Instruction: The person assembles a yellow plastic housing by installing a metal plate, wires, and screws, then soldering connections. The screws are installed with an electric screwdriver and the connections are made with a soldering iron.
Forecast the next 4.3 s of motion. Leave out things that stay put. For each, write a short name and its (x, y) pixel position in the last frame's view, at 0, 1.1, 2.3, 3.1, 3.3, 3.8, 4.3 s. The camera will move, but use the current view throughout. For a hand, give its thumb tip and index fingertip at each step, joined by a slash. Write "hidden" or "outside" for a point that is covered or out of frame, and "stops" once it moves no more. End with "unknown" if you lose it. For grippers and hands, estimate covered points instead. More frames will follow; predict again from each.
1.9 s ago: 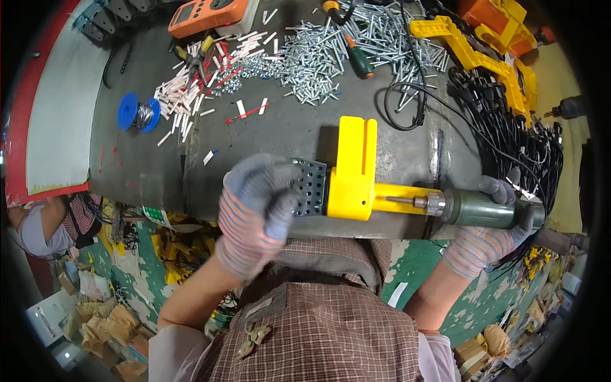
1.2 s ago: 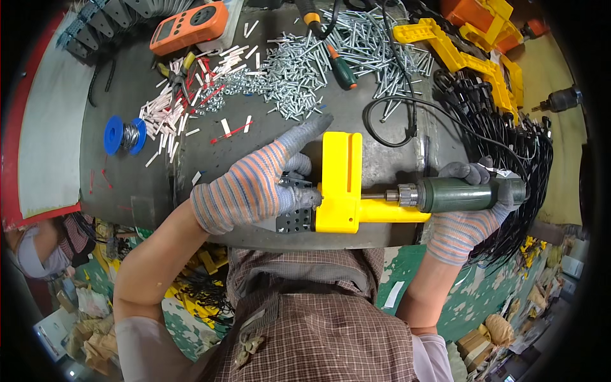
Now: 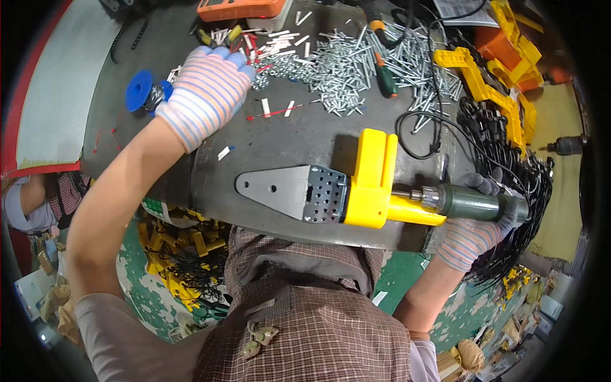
yellow plastic housing with metal plate: (365, 201) (362, 203) (363, 199) (344, 201) (351, 198) (335, 202) (331, 196)
green electric screwdriver: (470, 203) (471, 213) (477, 205) (464, 172) stops
left hand: (242, 88)/(243, 79) (331, 198)/(331, 185) (327, 199)/(334, 175) (294, 191)/(301, 163) (330, 207)/(341, 179) (325, 246)/(338, 242) (312, 235)/(305, 169)
right hand: (516, 200)/(499, 171) (520, 216)/(505, 192) (528, 201)/(511, 172) (412, 197)/(415, 189) (405, 193)/(407, 174) (384, 194)/(394, 184) (503, 181)/(507, 178)

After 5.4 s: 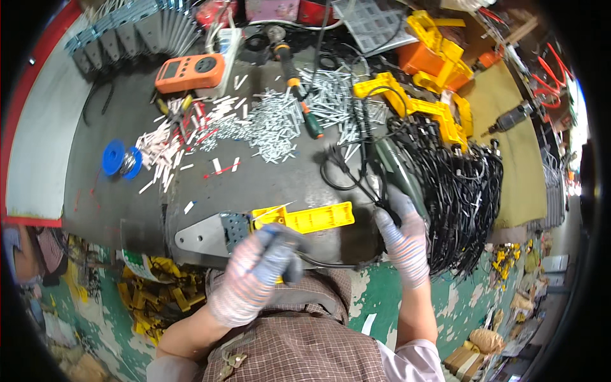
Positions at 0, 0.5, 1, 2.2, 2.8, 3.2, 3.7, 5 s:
black power cord with plug: (380, 208) (362, 203) (350, 215) (353, 200) stops
left hand: (283, 237)/(296, 244) (302, 277)/(309, 275) (266, 243)/(273, 239) (168, 180)/(169, 170) (176, 194)/(172, 184) (282, 252)/(276, 241) (273, 240)/(264, 225) (283, 262)/(281, 252)
right hand: (382, 209)/(391, 188) (304, 266)/(298, 263) (295, 271)/(293, 267) (329, 237)/(333, 235) (335, 236)/(337, 237) (311, 251)/(314, 244) (309, 248)/(312, 244) (313, 247)/(310, 238)

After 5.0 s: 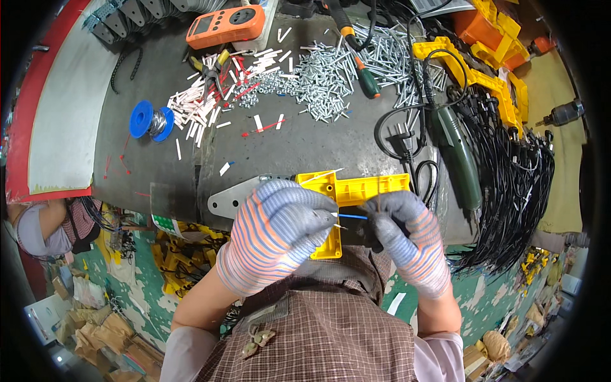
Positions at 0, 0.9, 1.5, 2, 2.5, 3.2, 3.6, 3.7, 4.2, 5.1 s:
black power cord with plug: (421, 177) (413, 167) (415, 175) (419, 175) (423, 181) (422, 181) (424, 178) (422, 176) (425, 180) (425, 183)
white insulating sleeve: (335, 215) (409, 184) (410, 198) (410, 210) (407, 213) (403, 218) (371, 209) (378, 205) hidden hidden
white insulating sleeve: (178, 149) (178, 149) hidden hidden (322, 209) (338, 234) (360, 219) (355, 211) hidden hidden
left hand: (331, 239)/(330, 228) (365, 255)/(362, 236) (179, 150)/(170, 149) (263, 199)/(250, 190) (321, 224)/(303, 216) (333, 251)/(333, 243) (345, 240)/(345, 209) (336, 230)/(319, 175) (340, 221)/(334, 217) (377, 235)/(381, 213)
right hand: (367, 225)/(364, 213) (404, 208)/(391, 204) (393, 215)/(400, 213) (374, 220)/(382, 214) (373, 236)/(385, 225) (365, 237)/(373, 228) (372, 228)/(373, 206) (380, 224)/(379, 207) (343, 231)/(344, 202) (392, 241)/(385, 243)

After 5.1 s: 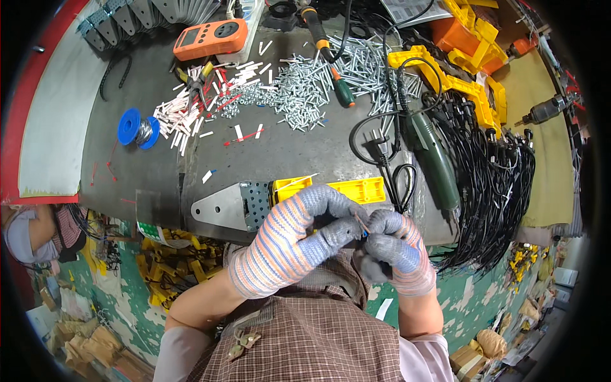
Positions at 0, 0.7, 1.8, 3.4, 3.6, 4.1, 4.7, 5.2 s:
yellow plastic housing with metal plate: (290, 191) (290, 191) (290, 191) (290, 191) (290, 191) (302, 201) (303, 219) (303, 219)
black power cord with plug: (399, 183) (402, 182) (401, 184) (405, 178) (406, 177) (399, 169) (392, 182) (399, 174)
red wire with indicator lamp: (243, 138) (243, 138) (243, 138) (338, 243) (337, 240) (334, 222) hidden hidden
left hand: (354, 233)/(357, 213) (339, 228)/(334, 208) (232, 155)/(228, 141) (327, 242)/(316, 234) (325, 241)/(315, 230) (301, 190)/(299, 170) (299, 189)/(307, 182) (302, 196)/(301, 191)
right hand: (369, 239)/(363, 242) (349, 229)/(351, 219) (356, 222)/(361, 227) (355, 213)/(353, 213) (359, 205)/(358, 204) (365, 200)/(364, 199) (309, 183)/(312, 178) (329, 185)/(326, 164)

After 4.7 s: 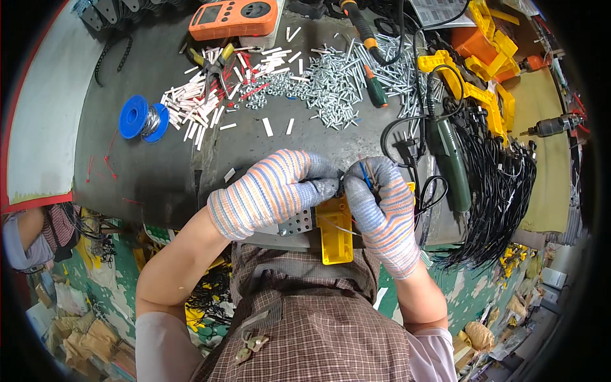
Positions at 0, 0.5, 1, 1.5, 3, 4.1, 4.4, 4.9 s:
black power cord with plug: (427, 191) (430, 182) (434, 182) (432, 179) (431, 182) (427, 180) (428, 175) (429, 172)
left hand: (333, 192)/(337, 183) (334, 199)/(330, 192) (341, 204)/(339, 188) (332, 194)/(330, 186) (341, 202)/(336, 186) (343, 198)/(340, 188) stops
right hand: (346, 188)/(347, 181) (368, 191)/(366, 170) (365, 199)/(367, 185) (369, 190)/(361, 183) (358, 210)/(356, 187) (362, 197)/(363, 182) (370, 215)/(360, 191) (387, 183)/(384, 172)

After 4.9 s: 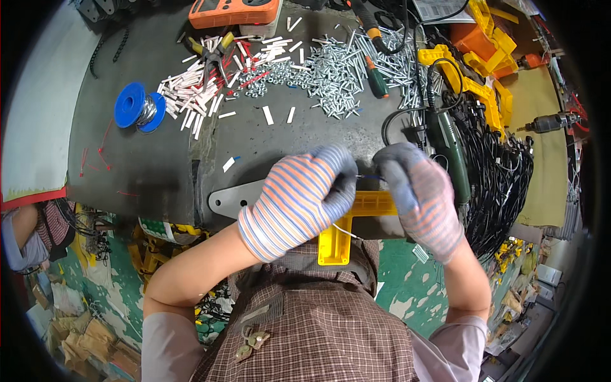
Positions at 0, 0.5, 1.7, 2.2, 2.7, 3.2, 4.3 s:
yellow plastic housing with metal plate: (338, 220) (338, 220) (341, 201) (341, 203) (339, 201) (342, 205) (342, 205)
black power cord with plug: (434, 163) (437, 175) stops
left hand: (349, 185)/(346, 171) (345, 173)/(342, 162) (343, 214)/(344, 200) (344, 218)/(343, 202) (344, 222)/(344, 202) (345, 213)/(344, 200) (347, 213)/(348, 198)
right hand: (393, 174)/(389, 162) (374, 214)/(379, 194) (364, 239)/(362, 225) (382, 209)/(387, 202) (367, 223)/(365, 211) (377, 215)/(380, 190) (362, 215)/(362, 207)

